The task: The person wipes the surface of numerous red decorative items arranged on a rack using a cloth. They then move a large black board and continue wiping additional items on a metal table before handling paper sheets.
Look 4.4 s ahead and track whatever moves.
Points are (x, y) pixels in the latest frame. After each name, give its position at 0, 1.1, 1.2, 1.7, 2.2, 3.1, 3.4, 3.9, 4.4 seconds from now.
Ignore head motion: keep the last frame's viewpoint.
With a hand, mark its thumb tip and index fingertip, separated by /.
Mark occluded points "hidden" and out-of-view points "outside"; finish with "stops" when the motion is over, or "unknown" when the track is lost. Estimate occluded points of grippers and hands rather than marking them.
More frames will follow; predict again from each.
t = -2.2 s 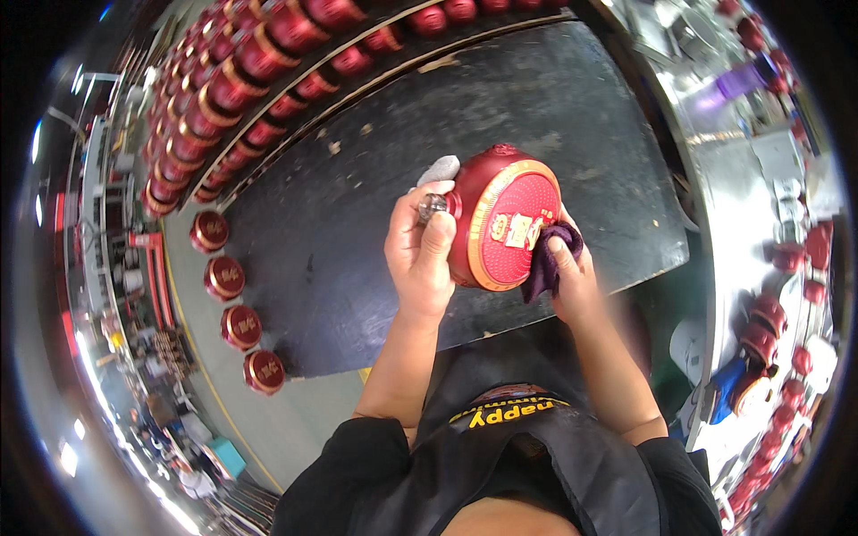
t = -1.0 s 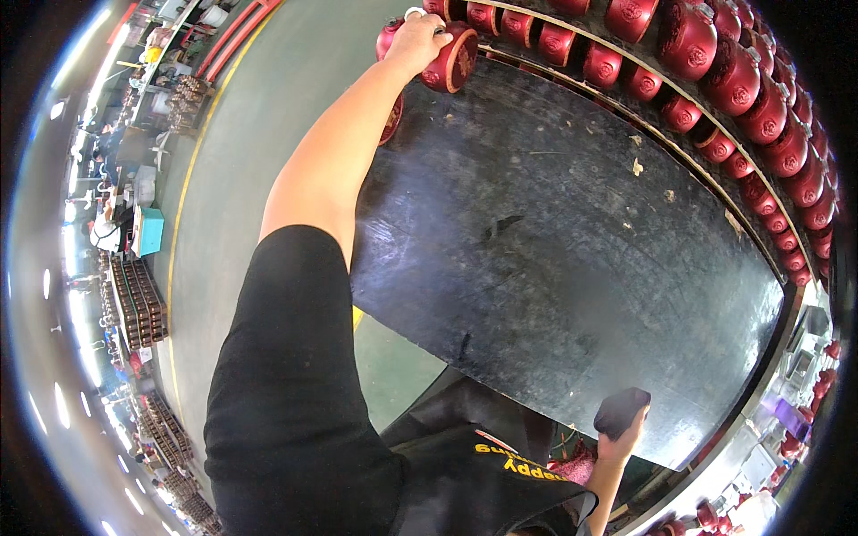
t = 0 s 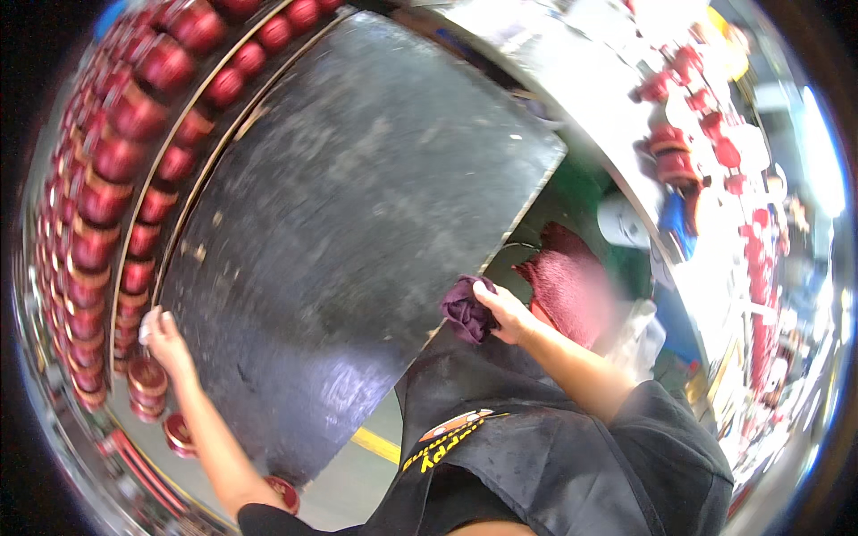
red round bottle with gold lettering: (668, 141) (685, 139) (680, 130) (668, 157) (558, 244) (184, 415) stops
dark purple cloth: (468, 308) (640, 315) (646, 303) (640, 213) (544, 200) (430, 321) (432, 326) (531, 309) (628, 334)
left hand: (164, 314)/(157, 306) (679, 123)/(676, 111) (672, 113)/(668, 101) (645, 125)/(629, 107) (515, 248)/(489, 233) (171, 412)/(164, 419) (172, 417)/(170, 422) (341, 192)/(339, 182) (694, 167)/(694, 157)
right hand: (475, 283)/(468, 287) (652, 309)/(641, 303) (658, 297)/(646, 290) (641, 208)/(645, 198) (544, 177)/(544, 170) (417, 301)/(419, 297) (420, 306)/(421, 303) (536, 291)/(536, 289) (638, 329)/(636, 321)

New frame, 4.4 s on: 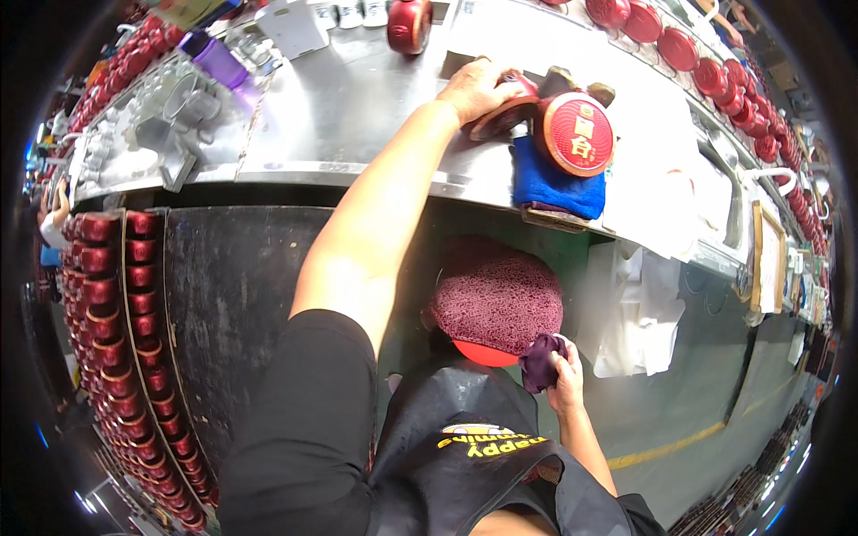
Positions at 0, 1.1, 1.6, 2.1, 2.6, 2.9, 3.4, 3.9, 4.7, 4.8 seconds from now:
red round bottle with gold lettering: (505, 107) (291, 344) (272, 491) (289, 528) stops
red round bottle with gold lettering: (575, 133) (575, 133) (575, 133) (575, 133) (575, 133) (575, 133) (572, 134) (575, 142) (544, 185) (526, 203)
dark purple cloth: (540, 362) (357, 305) (339, 372) (328, 403) (369, 402) (442, 376) (594, 374) (591, 314) (586, 266) (570, 271)
left hand: (519, 91)/(517, 72) (248, 370)/(245, 348) (262, 503)/(259, 502) (280, 532)/(280, 534) (271, 534)/outside (258, 401)/(255, 393) (558, 83)/(554, 97) (581, 89)/(570, 98) (464, 145)/(478, 149) (446, 172)/(455, 177)
right hand: (554, 351)/(554, 337) (352, 289)/(343, 273) (330, 370)/(326, 361) (321, 402)/(321, 396) (358, 395)/(355, 383) (436, 354)/(433, 349) (614, 354)/(604, 347) (610, 293)/(596, 286) (595, 260)/(604, 247) (579, 265)/(590, 250)

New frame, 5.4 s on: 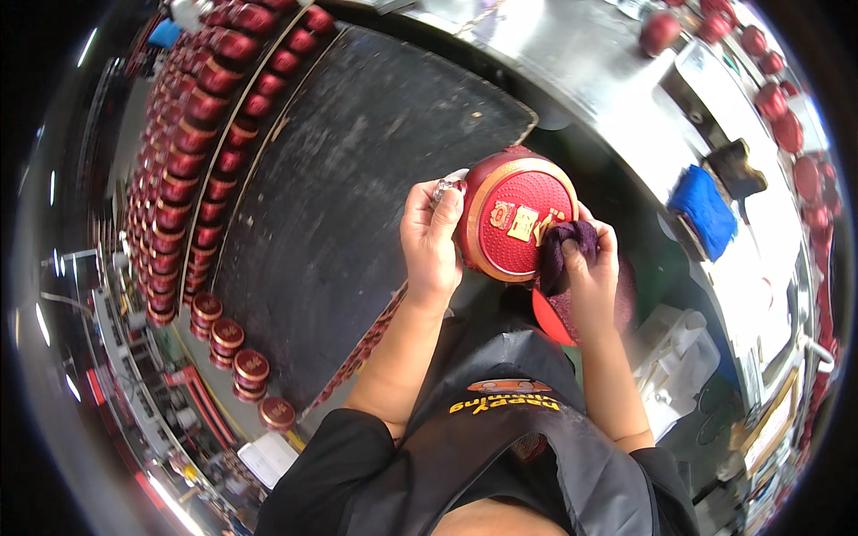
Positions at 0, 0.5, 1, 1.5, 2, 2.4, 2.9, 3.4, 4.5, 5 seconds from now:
red round bottle with gold lettering: (517, 214) (279, 318) (252, 375) (257, 391) (252, 389) (263, 381) (272, 382) (282, 380) (275, 373) (277, 371)
dark purple cloth: (563, 252) (390, 263) (319, 322) (316, 355) (315, 383) (334, 371) (300, 337) (311, 337) (368, 317) (380, 311)
left hand: (450, 190)/(457, 186) (275, 301)/(279, 297) (250, 364)/(250, 361) (256, 388)/(257, 385) (252, 390)/(253, 388) (264, 376)/(264, 375) (269, 380)/(273, 382) (277, 381)/(280, 383) (276, 372)/(271, 377) (276, 375)/(270, 377)
right hand: (566, 241)/(578, 228) (381, 244)/(389, 238) (304, 306)/(308, 302) (303, 341)/(305, 339) (301, 385)/(308, 361) (313, 368)/(322, 348) (297, 352)/(304, 337) (308, 351)/(313, 337) (351, 310)/(354, 296) (364, 302)/(370, 286)

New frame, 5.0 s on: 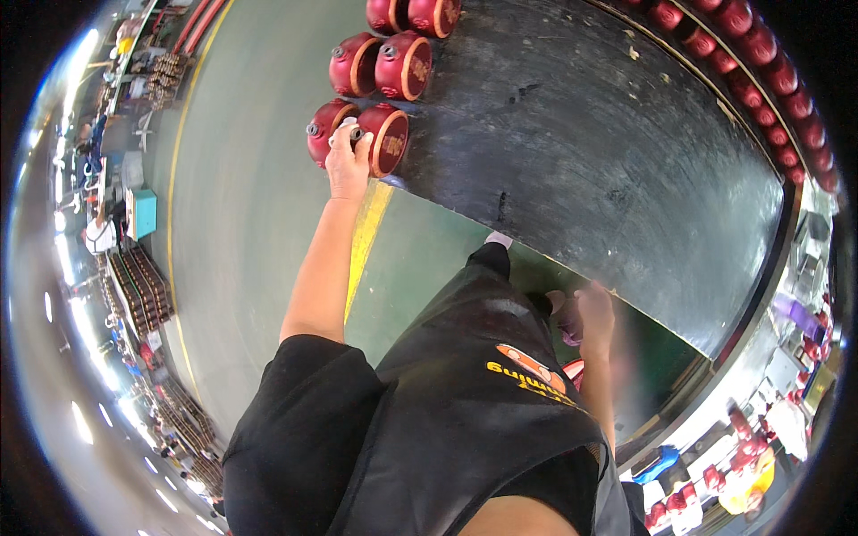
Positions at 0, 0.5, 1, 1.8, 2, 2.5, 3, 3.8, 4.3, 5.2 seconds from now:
red round bottle with gold lettering: hidden hidden (746, 445) (748, 400) (749, 396) (748, 397) (751, 406) (684, 509) (700, 486) (715, 406)
dark purple cloth: (572, 318) (590, 355) (625, 431) (531, 459) (539, 455) (549, 459) (566, 465) (619, 489) (659, 467) (679, 416)
left hand: (370, 136)/(355, 123) (360, 134)/(351, 118) (663, 248)/(668, 237) (756, 404)/(766, 399) (759, 401)/(765, 396) (758, 402)/(763, 396) (773, 395)/(775, 386) (711, 472)/(713, 464) (716, 446)/(721, 434) (724, 362)/(728, 349)
right hand: (583, 296)/(593, 284) (601, 340)/(610, 332) (643, 427)/(643, 423) (535, 464)/(530, 458) (542, 460)/(540, 457) (552, 465)/(549, 459) (568, 474)/(563, 469) (621, 499)/(626, 491) (652, 462)/(665, 470) (661, 423)/(686, 425)

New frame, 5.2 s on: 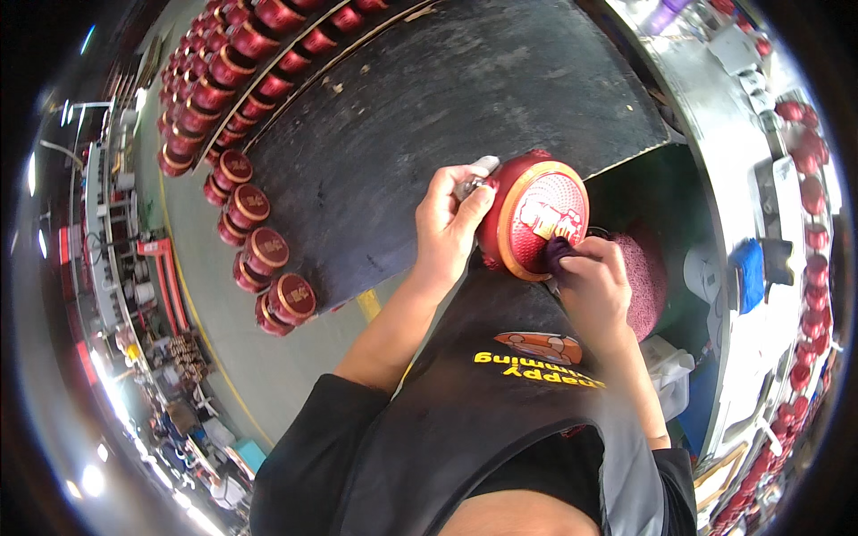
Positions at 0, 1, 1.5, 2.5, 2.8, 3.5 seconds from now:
red round bottle with gold lettering: (532, 217) (364, 184) (355, 183) (247, 155) (247, 154) (249, 163)
dark purple cloth: (562, 257) (429, 189) (421, 128) (545, 210) (545, 212) (533, 206)
left hand: (484, 188)/(483, 173) (327, 186)/(321, 180) (317, 183)/(310, 174) (233, 150)/(227, 151) (234, 148)/(229, 150) (233, 157)/(220, 162)
right hand: (564, 280)/(568, 257) (444, 200)/(430, 179) (423, 128)/(412, 116) (544, 197)/(546, 189) (542, 202)/(545, 194) (538, 194)/(544, 188)

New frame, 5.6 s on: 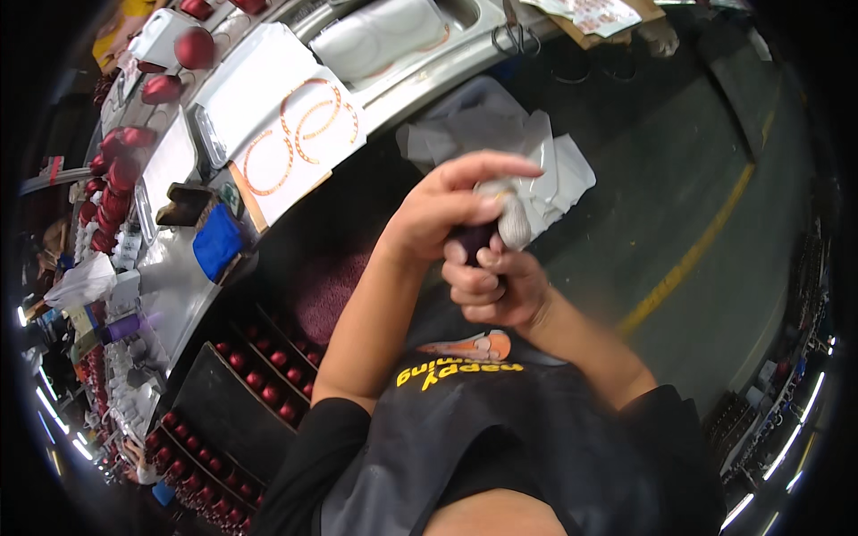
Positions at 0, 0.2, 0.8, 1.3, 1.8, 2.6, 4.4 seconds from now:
dark purple cloth: (475, 239) (520, 184) (536, 145) (587, 121) (596, 147) (581, 159) hidden
left hand: (487, 203)/(524, 172) (556, 127)/(572, 125) (537, 99)/(536, 101) (614, 72)/(631, 78) (631, 97)/(634, 111) (612, 112)/(606, 126) (531, 98)/(536, 107)
right hand: (478, 250)/(467, 260) (509, 196)/(528, 207) (517, 149)/(525, 151) (592, 105)/(567, 114) (577, 151)/(603, 166) (559, 158)/(555, 166) (526, 144)/(531, 141)

